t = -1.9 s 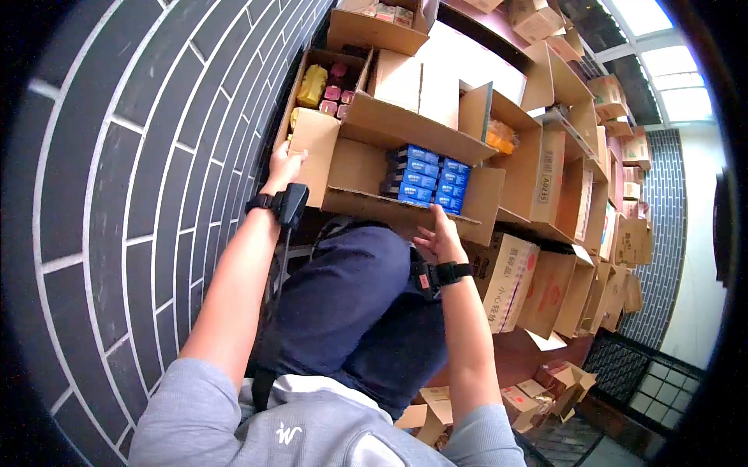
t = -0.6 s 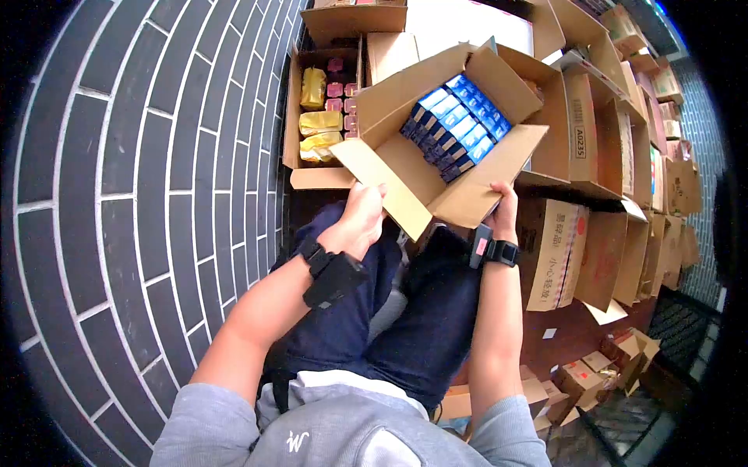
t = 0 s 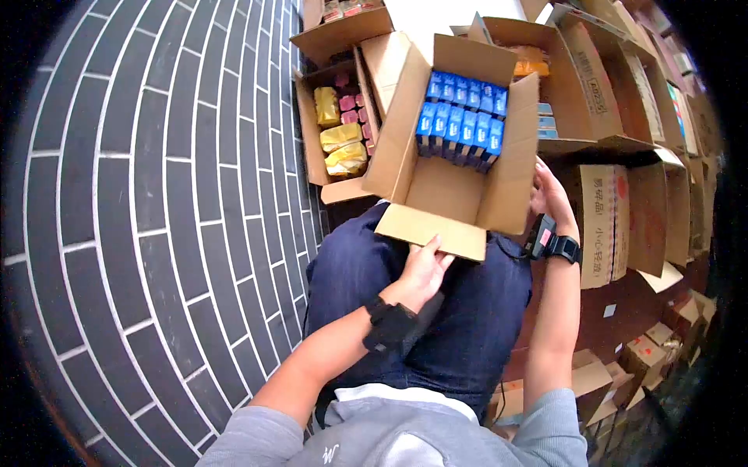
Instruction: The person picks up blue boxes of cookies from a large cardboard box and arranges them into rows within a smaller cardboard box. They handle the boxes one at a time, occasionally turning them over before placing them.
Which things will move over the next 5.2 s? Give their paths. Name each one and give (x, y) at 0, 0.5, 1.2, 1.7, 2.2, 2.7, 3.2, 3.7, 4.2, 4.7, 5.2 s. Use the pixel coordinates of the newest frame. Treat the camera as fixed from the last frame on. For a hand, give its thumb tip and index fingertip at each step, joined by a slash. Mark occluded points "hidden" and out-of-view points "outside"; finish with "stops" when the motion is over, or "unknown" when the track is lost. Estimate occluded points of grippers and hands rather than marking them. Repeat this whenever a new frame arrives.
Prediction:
blue cookie box: (441, 120) (441, 129) (441, 129) (441, 129) (439, 134) (438, 143) (438, 151) (445, 135) (454, 122) (454, 146) (433, 179)
blue cookie box: (467, 128) (451, 124) stops
blue cookie box: (453, 124) (438, 120) stops
left hand: (437, 233)/(435, 223) (437, 243)/(442, 243) (420, 115)/(424, 115) (420, 125)/(428, 139) (422, 131)/(435, 138) (419, 132)/(439, 140) (423, 137)/(435, 152) (450, 156)/(433, 139) (478, 151)/(455, 122) (433, 113)/(441, 119) (436, 138)/(430, 145)
right hand: (540, 162)/(527, 153) (549, 150)/(541, 141) (453, 143)/(463, 132) (427, 159)/(433, 135) (430, 163)/(445, 139) (432, 164)/(437, 150) (445, 153)/(443, 130) (461, 136)/(452, 110) (484, 118)/(474, 89) (464, 127)/(471, 114) (447, 170)/(453, 153)

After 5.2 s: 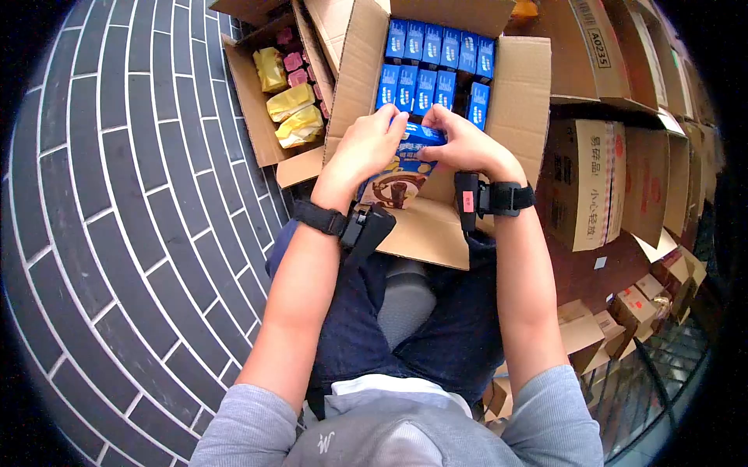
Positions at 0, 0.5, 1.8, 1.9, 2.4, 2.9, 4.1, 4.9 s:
blue cookie box: (403, 163) (386, 193) (394, 199) (394, 200) (396, 191) (392, 195) (383, 193) (383, 193)
blue cookie box: (444, 90) (444, 90) (430, 99) (429, 103) (434, 121) (436, 144) (419, 124) (396, 167)
left hand: (403, 112)/(395, 119) (396, 174)/(382, 170) (413, 171)/(392, 176) (412, 172)/(393, 176) (420, 151)/(406, 144) (413, 152)/(404, 149) (411, 135)/(417, 111) (387, 176)/(394, 162)
right hand: (421, 154)/(428, 127) (392, 206)/(389, 173) (438, 124)/(440, 93) (437, 121)/(438, 88) (438, 130)/(443, 95) (439, 136)/(446, 111) (434, 115)/(437, 126) (413, 178)/(407, 158)

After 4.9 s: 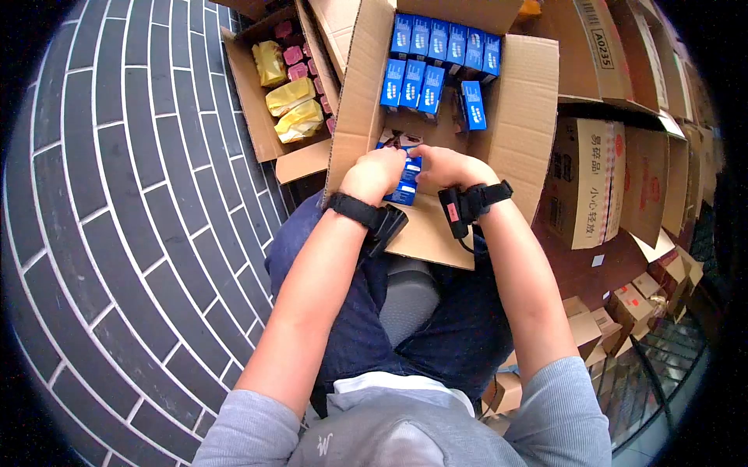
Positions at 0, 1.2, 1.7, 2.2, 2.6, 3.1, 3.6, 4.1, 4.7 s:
blue cookie box: (472, 105) (472, 105) (463, 100) (474, 64) (481, 59) (432, 74) (446, 99) (439, 120) (409, 162)
left hand: (391, 173)/(397, 158) (409, 142)/(407, 133) (421, 139)/(417, 125) (437, 115)/(427, 77) (458, 116)/(430, 53) (445, 98)/(423, 64) (437, 124)/(438, 81) (427, 137)/(432, 103) (395, 156)/(398, 145)
right hand: (418, 176)/(412, 155) (442, 104)/(449, 99) (465, 123)/(475, 81) (487, 74)/(516, 52) (496, 70)/(540, 62) (450, 93)/(464, 69) (469, 93)/(455, 70) (452, 118)/(441, 99) (409, 164)/(406, 144)

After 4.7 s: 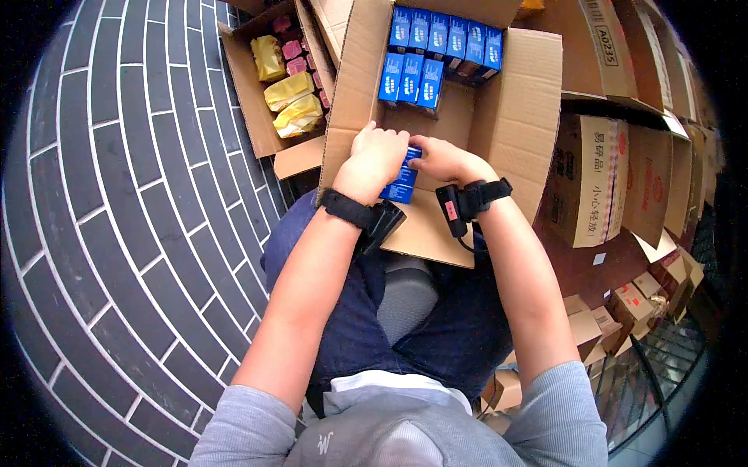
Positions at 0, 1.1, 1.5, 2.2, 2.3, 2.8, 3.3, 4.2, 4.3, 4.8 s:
blue cookie box: (429, 85) (441, 86) (430, 85) (448, 96) (442, 111) (442, 118) (442, 109) (410, 139) stops
left hand: (393, 152)/(397, 141) (417, 135)/(409, 115) (424, 136)/(412, 105) (424, 146)/(413, 131) (428, 134)/(417, 121) (416, 124)/(409, 112) (411, 122)/(407, 97) (390, 132)/(389, 129) (398, 130)/(398, 121) (407, 131)/(404, 119)
right hand: (408, 160)/(405, 140) (440, 106)/(441, 89) (440, 113)/(441, 94) (452, 105)/(449, 81) (456, 106)/(455, 85) (452, 124)/(456, 95) (452, 118)/(462, 102) (429, 146)/(425, 130) (425, 146)/(422, 130) (421, 120)/(404, 91)

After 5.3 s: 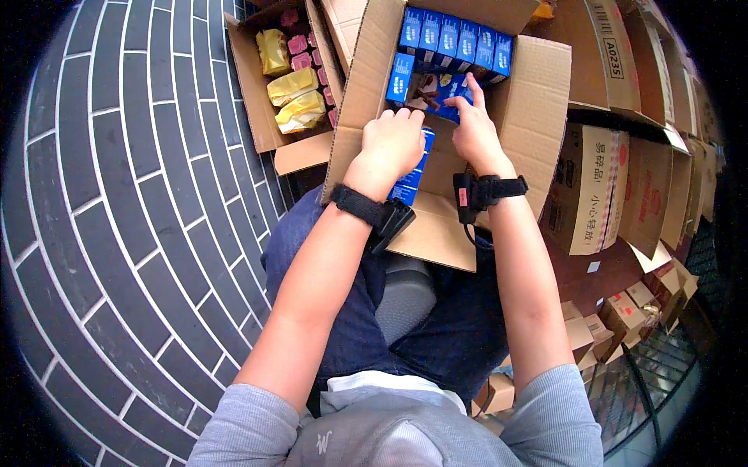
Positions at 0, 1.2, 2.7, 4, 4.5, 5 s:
blue cookie box: (446, 96) (439, 108) (423, 123) (420, 124) (431, 127) (426, 124)
blue cookie box: (400, 78) (400, 78) (400, 78) (414, 77) (432, 92) (461, 96)
left hand: (420, 132)/(414, 116) (417, 117)/(398, 97) (426, 120)/(411, 112) (416, 135)/(411, 101) (427, 136)/(424, 110) (422, 133)/(420, 107)
right hand: (463, 121)/(452, 100) (458, 123)/(457, 101) (422, 132)/(422, 109) (427, 117)/(415, 87) (457, 122)/(433, 91) (469, 105)/(471, 75)

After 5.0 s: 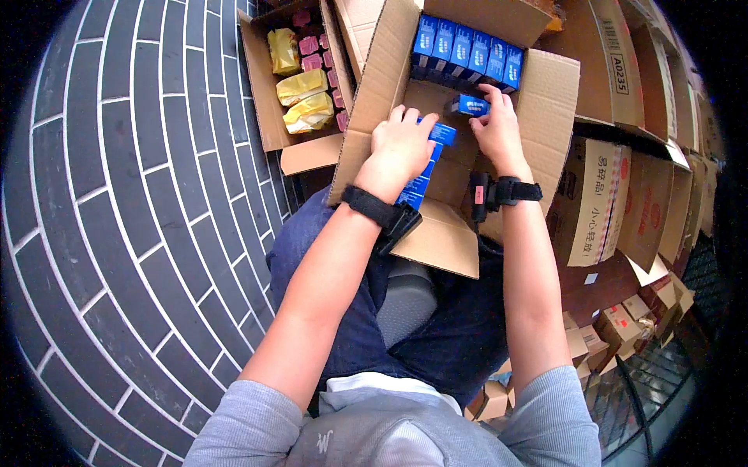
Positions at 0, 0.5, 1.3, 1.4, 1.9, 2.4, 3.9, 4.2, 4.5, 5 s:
blue cookie box: (471, 106) (463, 108) (466, 90) (460, 88) (433, 109) (423, 111) stops
blue cookie box: (513, 68) (513, 68) (513, 68) (513, 68) (513, 68) (513, 68) (501, 88) (499, 95) (490, 102) (483, 113)
left hand: (432, 141)/(431, 115) (424, 137)/(419, 111) (431, 131)/(416, 77) (426, 121)/(407, 65) (386, 83)/(398, 57) (422, 131)/(426, 102) unknown
right hand: (479, 115)/(482, 86) (473, 118)/(481, 102) (473, 99)/(480, 76) (466, 99)/(473, 77) (439, 119)/(441, 95) (436, 130)/(439, 95) (482, 106)/(501, 62) (483, 109)/(506, 69) (483, 111)/(502, 81) (486, 100)/(497, 98)

